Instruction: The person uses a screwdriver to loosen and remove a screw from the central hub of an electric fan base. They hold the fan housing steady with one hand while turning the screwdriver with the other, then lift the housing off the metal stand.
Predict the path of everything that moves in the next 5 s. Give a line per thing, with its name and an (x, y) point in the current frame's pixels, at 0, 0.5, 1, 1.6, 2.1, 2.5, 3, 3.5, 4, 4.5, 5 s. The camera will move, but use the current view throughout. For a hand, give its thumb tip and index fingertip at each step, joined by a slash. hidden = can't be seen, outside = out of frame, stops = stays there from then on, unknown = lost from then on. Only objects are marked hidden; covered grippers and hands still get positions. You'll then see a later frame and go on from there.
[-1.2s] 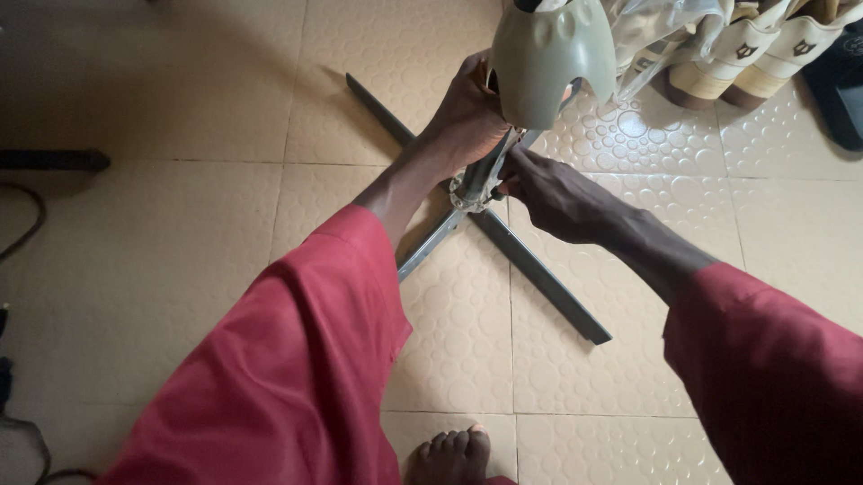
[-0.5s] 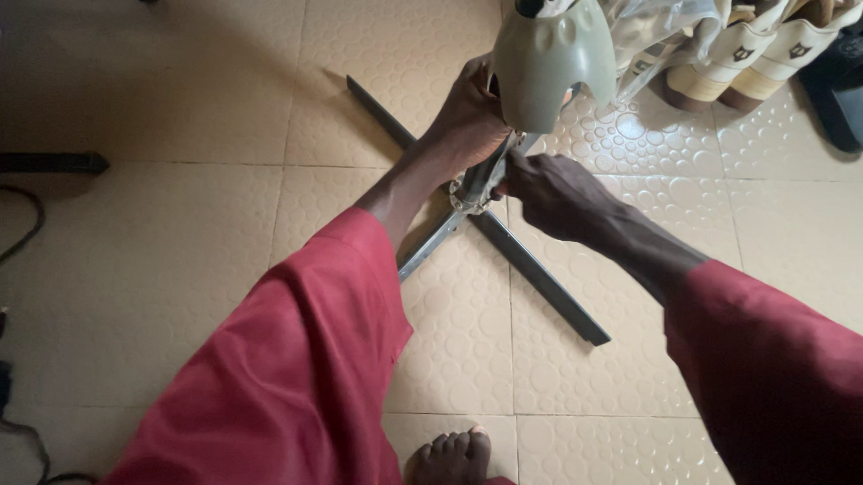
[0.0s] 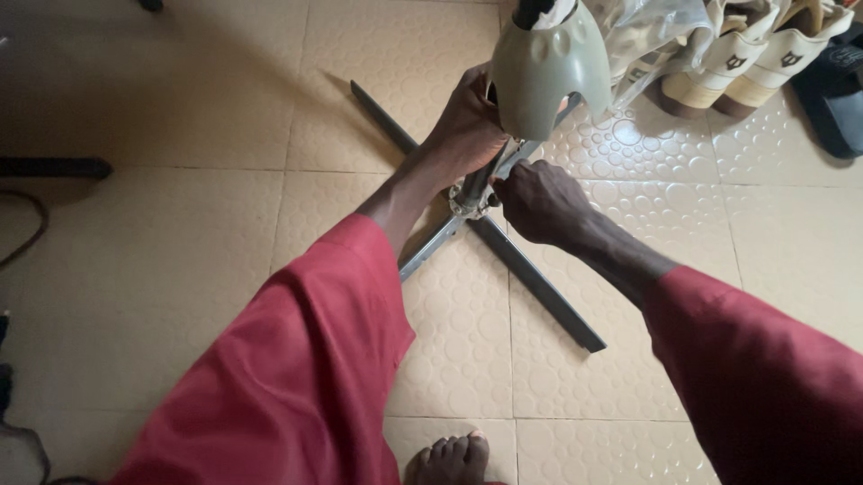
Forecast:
grey-green plastic fan base housing: (549, 71) (544, 72) (544, 76) (547, 76) (548, 77) (551, 76) (544, 79) (543, 68) (543, 65) (548, 69) (522, 80)
black and yellow screwdriver: (496, 199) (494, 201) (494, 203) (494, 199) (491, 202) (489, 202) (495, 201) (568, 227) (545, 277) (546, 274) (600, 121)
left hand: (559, 110)/(548, 95) (550, 114)/(542, 96) (555, 118)/(544, 95) (550, 118)/(541, 96) (543, 129)/(538, 93) (535, 127)/(534, 98) (544, 124)/(539, 103) (555, 102)/(542, 95) (554, 98)/(544, 93) (564, 111)/(556, 98) (512, 155)/(501, 34)
right hand: (493, 186)/(506, 197) (499, 200)/(495, 181) (489, 184)/(516, 195) (510, 196)/(509, 187) (494, 205)/(506, 187) (485, 201)/(507, 193) (501, 188)/(505, 193) (584, 198)/(581, 204) (544, 298)/(548, 293) (543, 293)/(553, 289) (541, 161)/(561, 61)

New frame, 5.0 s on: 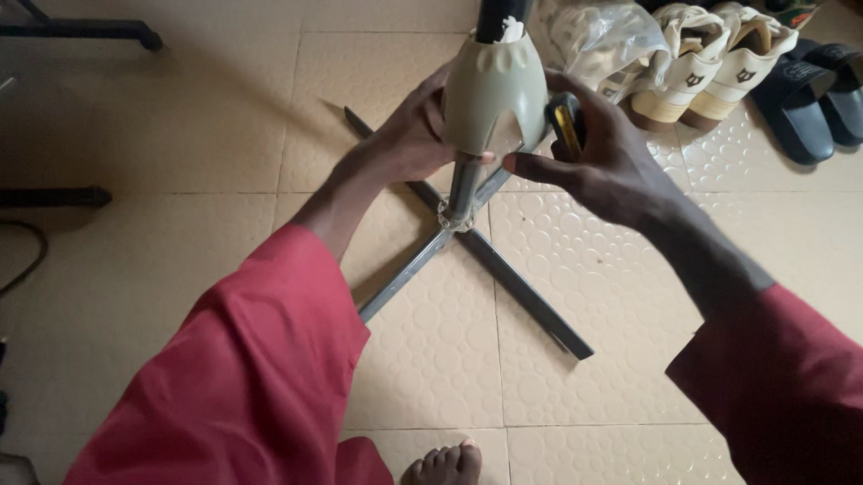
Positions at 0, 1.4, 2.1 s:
grey-green plastic fan base housing: (495, 94) (470, 210) (461, 223)
black and yellow screwdriver: (568, 131) (498, 208) (503, 199)
left hand: (491, 165)/(474, 51) (465, 226)/(465, 182) (461, 217)/(443, 158)
right hand: (514, 170)/(529, 76) (499, 224)/(482, 183) (509, 212)/(492, 172)

